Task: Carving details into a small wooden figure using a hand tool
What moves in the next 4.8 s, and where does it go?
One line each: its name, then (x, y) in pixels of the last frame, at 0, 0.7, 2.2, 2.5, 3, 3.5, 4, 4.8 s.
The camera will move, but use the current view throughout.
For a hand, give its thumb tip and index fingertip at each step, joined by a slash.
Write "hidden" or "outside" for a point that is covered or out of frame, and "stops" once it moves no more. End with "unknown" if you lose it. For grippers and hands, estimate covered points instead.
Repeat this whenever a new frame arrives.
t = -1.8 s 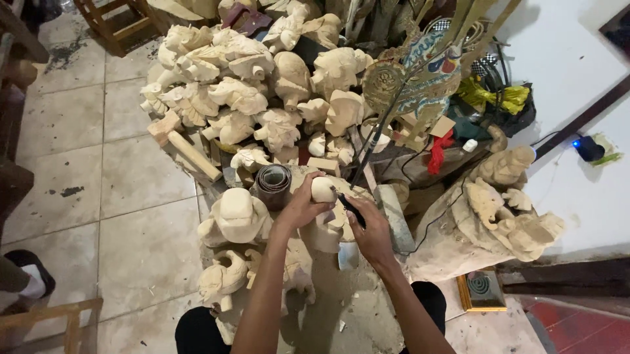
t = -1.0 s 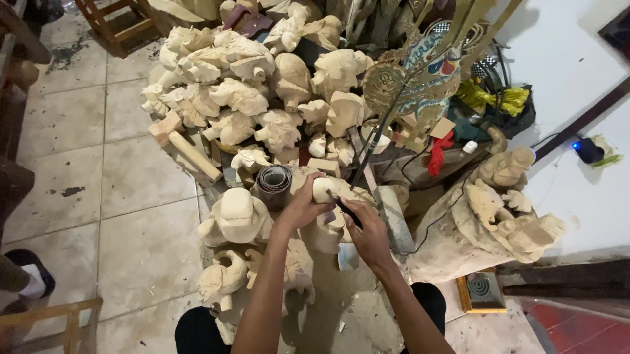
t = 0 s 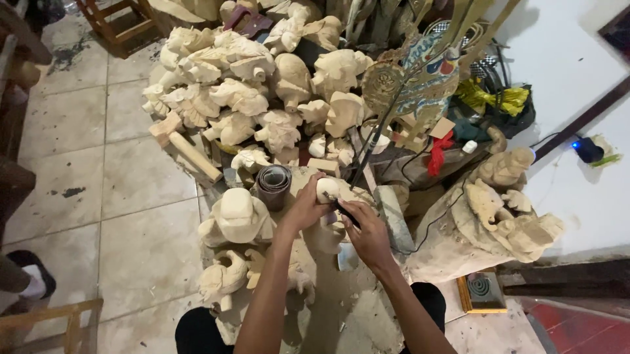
right hand: (344, 213)/(338, 200) (354, 206)/(350, 191) (350, 210)/(346, 196) (348, 211)/(345, 197) (347, 212)/(343, 197) (343, 213)/(337, 199) (346, 214)/(342, 202) (346, 213)/(343, 202)

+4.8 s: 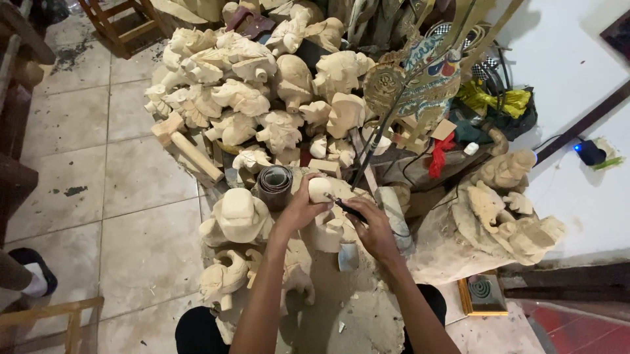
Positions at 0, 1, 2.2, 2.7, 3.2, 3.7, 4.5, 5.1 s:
left hand: (334, 207)/(322, 177) (334, 210)/(321, 180) (338, 200)/(323, 173) (336, 199)/(323, 172) (337, 204)/(327, 176) (342, 203)/(330, 175) (342, 219)/(323, 178) (349, 218)/(330, 180)

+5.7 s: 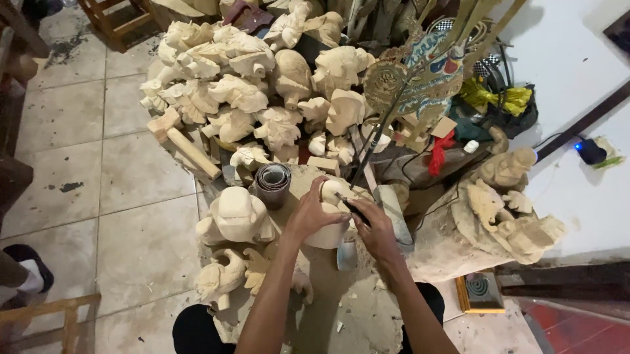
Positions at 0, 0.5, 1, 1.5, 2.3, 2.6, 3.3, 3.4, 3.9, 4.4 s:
small pale wooden figure: (329, 211) (318, 209) stops
black corded rotary carving tool: (356, 211) (347, 208) (346, 209) (345, 211) (341, 209) (339, 207) (345, 204) (346, 204) stops
left hand: (350, 216)/(329, 177) (338, 212)/(315, 175) (335, 215)/(312, 175) (340, 216)/(319, 178) (335, 221)/(315, 177) (336, 221)/(315, 177) (335, 222)/(315, 178) (335, 221)/(314, 178) (336, 224)/(314, 178) (340, 225)/(318, 178)
right hand: (354, 213)/(349, 202) (344, 211)/(338, 198) (344, 210)/(338, 197) (340, 212)/(335, 199) (337, 213)/(330, 200) (336, 210)/(328, 196) (339, 205)/(331, 196) (340, 204)/(331, 194) (342, 202)/(332, 192) (343, 204)/(335, 192)

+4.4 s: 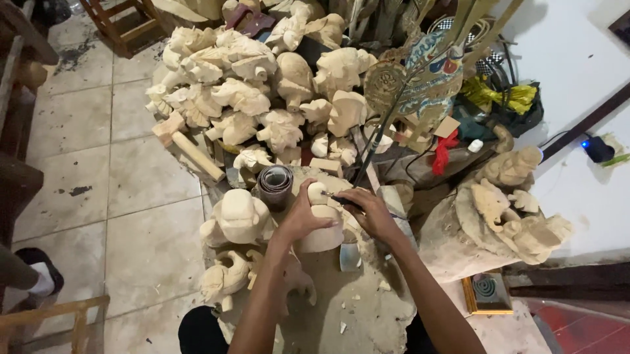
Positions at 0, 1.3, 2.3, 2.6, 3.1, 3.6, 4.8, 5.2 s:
left hand: (340, 227)/(318, 181) (337, 224)/(315, 180) (337, 226)/(316, 181) (338, 227)/(316, 181) (338, 227)/(315, 180) (339, 228)/(316, 181) (329, 221)/(308, 177) (335, 223)/(308, 180)

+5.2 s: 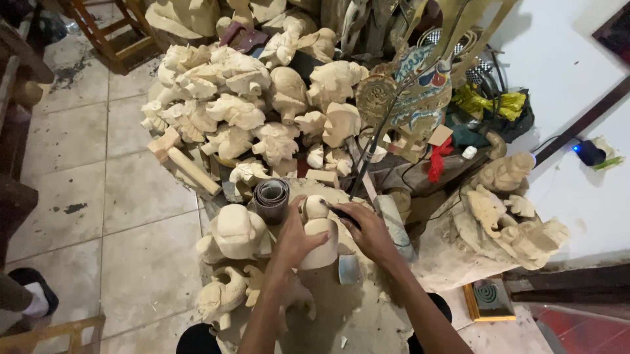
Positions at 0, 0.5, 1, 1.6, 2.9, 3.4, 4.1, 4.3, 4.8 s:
black corded rotary carving tool: (345, 215) (348, 214) (347, 214) (348, 213) (349, 222) (349, 224) (338, 225) (335, 224) (331, 226)
left hand: (332, 235)/(304, 192) (330, 231)/(307, 194) (329, 228)/(307, 192) (331, 230)/(308, 192) (328, 233)/(302, 191) (327, 225)/(292, 186) (328, 232)/(292, 190) (327, 233)/(289, 191) (325, 234)/(286, 195)
right hand: (342, 220)/(334, 205) (344, 218)/(334, 205) (343, 219)/(332, 205) (344, 216)/(333, 204) (347, 226)/(339, 213) (348, 224)/(340, 210) (336, 227)/(328, 212) (335, 229)/(326, 214) (332, 232)/(322, 218)

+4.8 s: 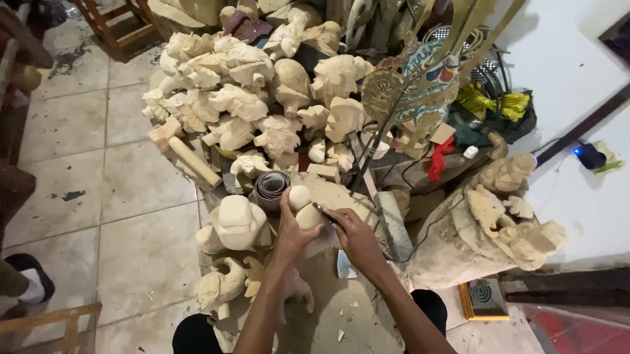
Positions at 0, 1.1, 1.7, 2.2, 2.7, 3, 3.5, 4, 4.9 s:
black corded rotary carving tool: (333, 219) (339, 216) (358, 210) (340, 222) (345, 216) (341, 221) (346, 218) (340, 222) (339, 228)
right hand: (334, 225)/(324, 211) (338, 222)/(329, 209) (354, 211)/(347, 195) (336, 225)/(327, 212) (343, 218)/(333, 203) (339, 223)/(330, 209) (346, 222)/(338, 207) (337, 225)/(330, 210) (336, 232)/(328, 217)

